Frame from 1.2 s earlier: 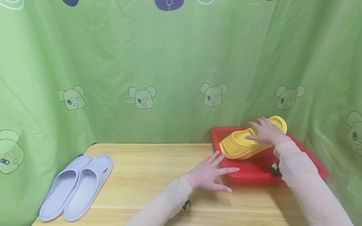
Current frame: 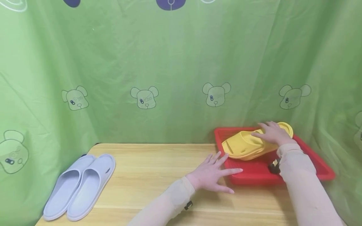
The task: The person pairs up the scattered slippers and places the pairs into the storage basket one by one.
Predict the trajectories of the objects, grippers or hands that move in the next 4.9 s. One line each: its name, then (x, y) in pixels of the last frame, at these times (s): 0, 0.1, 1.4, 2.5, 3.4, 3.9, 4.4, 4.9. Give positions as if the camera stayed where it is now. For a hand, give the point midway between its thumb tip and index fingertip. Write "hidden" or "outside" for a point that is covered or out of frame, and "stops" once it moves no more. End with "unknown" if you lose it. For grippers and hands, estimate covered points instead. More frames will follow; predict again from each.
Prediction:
nested pair of yellow slippers: (256, 142) (256, 142) (255, 148) stops
right hand: (262, 128) (263, 128) (264, 130) (269, 125) (271, 123) (267, 127) (261, 136) (253, 144)

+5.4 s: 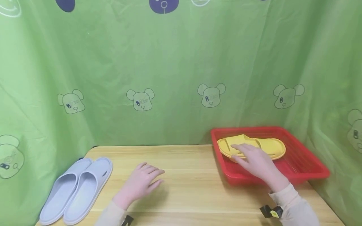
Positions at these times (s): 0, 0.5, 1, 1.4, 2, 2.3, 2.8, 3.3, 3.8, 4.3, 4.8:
left hand: (172, 176) (159, 167) (144, 160) (130, 157) (111, 156) (103, 157) (93, 161) (90, 164) (92, 166) (94, 169) (96, 169)
right hand: (239, 151) (231, 154) (216, 156) (205, 160) (191, 168) (184, 173) (175, 181) (167, 189) (159, 191) (155, 192) (151, 188)

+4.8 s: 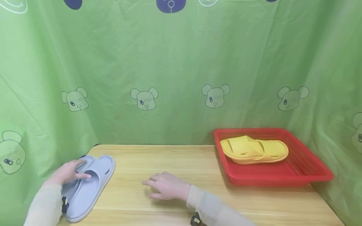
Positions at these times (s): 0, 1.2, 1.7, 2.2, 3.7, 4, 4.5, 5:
pale blue slipper: (68, 188) (75, 184) (77, 185) (81, 182) (84, 187) (83, 185) (86, 177) (90, 170)
pale blue slipper: (92, 188) (100, 188) (101, 186) (106, 185) (110, 186) (112, 182) (116, 177) (122, 172)
left hand: (99, 167) (105, 167) (108, 167) (111, 166) (111, 166) (110, 163) (107, 157) (107, 151)
right hand: (154, 188) (134, 179) (124, 170) (123, 167) (123, 161) (126, 158) (129, 154) (133, 151)

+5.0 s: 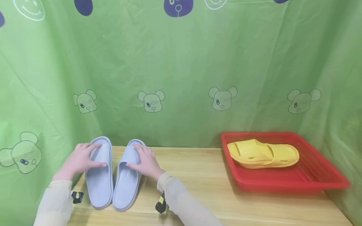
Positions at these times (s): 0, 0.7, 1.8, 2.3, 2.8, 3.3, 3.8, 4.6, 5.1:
pale blue slipper: (100, 172) (106, 168) (112, 166) (115, 163) (118, 163) (120, 162) (120, 161) (122, 156) (122, 153)
pale blue slipper: (129, 175) (136, 170) (150, 164) (157, 161) (161, 160) (162, 159) (164, 157) (164, 152) (164, 150)
left hand: (114, 153) (116, 150) (116, 147) (117, 146) stops
right hand: (140, 153) (146, 150) (163, 145) (171, 143) (175, 143) (178, 143) (180, 142) stops

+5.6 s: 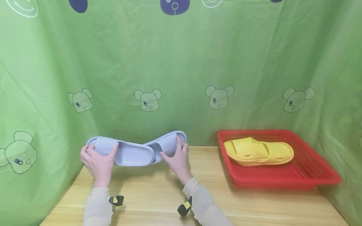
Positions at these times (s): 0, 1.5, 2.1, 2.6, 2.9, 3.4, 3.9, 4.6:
pale blue slipper: (120, 151) (132, 147) (135, 146) (139, 146) (140, 146) (142, 147) (145, 146) (155, 144)
pale blue slipper: (161, 148) (167, 143) (167, 142) (169, 141) (169, 141) (168, 141) (169, 142) (179, 140)
left hand: (117, 144) (131, 145) (132, 144) (133, 142) (135, 142) (138, 142) (141, 142) (146, 145)
right hand: (178, 144) (183, 142) (183, 141) (185, 140) (185, 141) (184, 141) (185, 142) (193, 138)

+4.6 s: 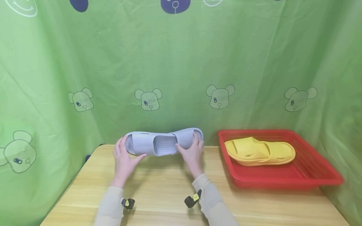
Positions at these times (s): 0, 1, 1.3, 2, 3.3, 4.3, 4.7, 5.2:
pale blue slipper: (156, 144) (153, 153) (152, 153) (151, 155) (147, 154) (148, 157) stops
pale blue slipper: (179, 139) (178, 144) (177, 144) (177, 145) (169, 149) (169, 155) stops
left hand: (146, 144) (154, 153) (154, 153) (154, 154) (145, 154) stops
right hand: (194, 138) (193, 140) (191, 141) (190, 142) (182, 147) (184, 153) stops

